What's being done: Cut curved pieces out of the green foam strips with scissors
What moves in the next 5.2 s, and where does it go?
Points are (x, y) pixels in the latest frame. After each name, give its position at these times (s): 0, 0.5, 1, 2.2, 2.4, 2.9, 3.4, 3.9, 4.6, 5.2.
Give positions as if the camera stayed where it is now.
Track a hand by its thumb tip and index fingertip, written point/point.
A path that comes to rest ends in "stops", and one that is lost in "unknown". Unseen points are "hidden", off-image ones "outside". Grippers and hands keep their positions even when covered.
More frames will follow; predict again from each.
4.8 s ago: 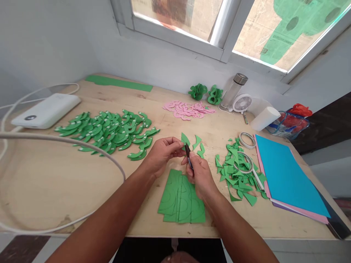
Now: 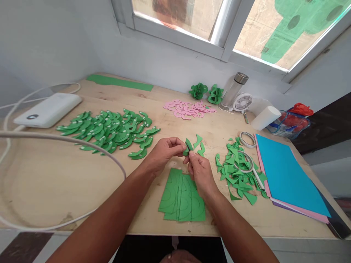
small dark scissors: (189, 150) (191, 153) (197, 151) (209, 148) (215, 146) (199, 151) (228, 154) (211, 152) (214, 152) (228, 147)
curved green foam piece: (188, 145) (187, 143) (186, 142) (180, 145) stops
left hand: (188, 148)/(184, 151) (189, 148)/(186, 143) (188, 147)/(184, 142) (163, 143)/(164, 146) (174, 144)/(174, 144) (173, 145)/(177, 143) (180, 154)/(186, 155) (187, 167)/(188, 167) (190, 163)/(190, 162) (187, 158)/(186, 161)
right hand: (190, 151)/(185, 163) (192, 149)/(185, 160) (199, 147)/(191, 156) (200, 148)/(199, 152) (208, 146)/(206, 148) (193, 146)/(190, 147) (226, 147)/(222, 146) (207, 156)/(208, 158) (209, 157)/(210, 161) (222, 150)/(221, 152)

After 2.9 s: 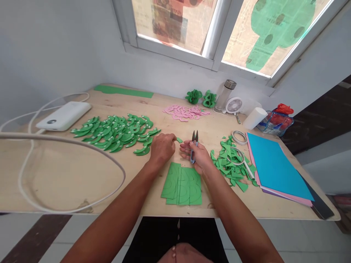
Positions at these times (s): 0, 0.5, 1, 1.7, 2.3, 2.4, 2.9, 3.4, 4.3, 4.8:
small dark scissors: (194, 146) (219, 147) (205, 147) (208, 147) (219, 142) (221, 141) (197, 149) (198, 148) (201, 147) (190, 144)
curved green foam piece: (179, 140) (179, 140) (179, 140) (179, 140) (179, 140) (178, 140) (177, 139) (176, 139) (177, 152) (176, 148)
green foam arc: (194, 157) (194, 157) (194, 157) (194, 157) (194, 157) (194, 157) (194, 157) (194, 157) (192, 156) (180, 156)
left hand: (171, 142)/(176, 141) (178, 149)/(183, 150) (184, 160)/(185, 160) (187, 157)/(187, 157) (184, 152)/(183, 155) (179, 144)/(179, 147) (171, 138)/(171, 140) (173, 142)/(171, 139) (173, 146)/(181, 148) (169, 145)/(175, 145)
right hand: (189, 142)/(186, 143) (217, 142)/(214, 141) (201, 151)/(203, 153) (203, 151)/(204, 155) (214, 145)/(214, 147) (220, 145)/(220, 143) (195, 155)/(199, 155) (198, 155)/(198, 156) (197, 152)/(200, 156) (186, 151)/(187, 154)

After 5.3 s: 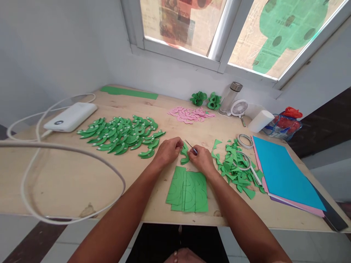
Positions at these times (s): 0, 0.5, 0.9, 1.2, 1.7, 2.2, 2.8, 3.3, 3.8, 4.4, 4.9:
small dark scissors: (192, 148) (204, 148) (204, 149) (205, 149) (205, 148) (206, 147) (207, 148) (207, 147) (206, 148) (212, 145) (211, 146)
green foam strip with traced curves: (201, 192) (201, 192) (201, 192) (206, 194) (206, 199) (206, 199) (205, 199) (205, 198) (206, 198) (211, 173) (203, 159)
left hand: (178, 149)/(183, 148) (192, 173)/(193, 170) (193, 179)/(196, 176) (194, 173)/(195, 177) (203, 181)/(204, 181) (205, 183)/(209, 181) (204, 192)/(211, 184) (202, 186)/(207, 180) (201, 185)/(206, 184) (202, 167)/(207, 162) (201, 149)/(196, 142)
right hand: (190, 153)/(190, 156) (198, 152)/(199, 157) (199, 151)/(199, 157) (200, 151)/(199, 157) (201, 150)/(202, 156) (202, 150)/(203, 156) (202, 149)/(203, 155) (203, 149)/(203, 155) (202, 149)/(202, 156) (205, 146)/(206, 154) (200, 150)/(203, 154)

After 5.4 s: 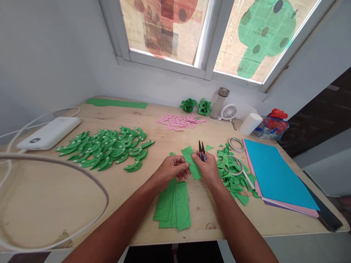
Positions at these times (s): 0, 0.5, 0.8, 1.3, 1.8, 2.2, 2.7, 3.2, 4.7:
small dark scissors: (202, 152) (204, 148) (196, 158) (192, 161) (190, 162) stops
green foam strip with traced curves: (192, 163) (178, 147) (173, 141) (175, 139) (174, 142) stops
left hand: (193, 165)/(188, 170) (182, 152)/(177, 156) (177, 147)/(170, 150) (181, 145)/(176, 147) (181, 147)/(177, 149) (182, 147)/(178, 149) (181, 148)/(179, 149) (182, 148)/(178, 150) (180, 148)/(176, 151)
right hand: (192, 155)/(194, 158) (200, 147)/(194, 152) (198, 148)/(188, 156) (193, 150)/(185, 160) (192, 152)/(183, 161) stops

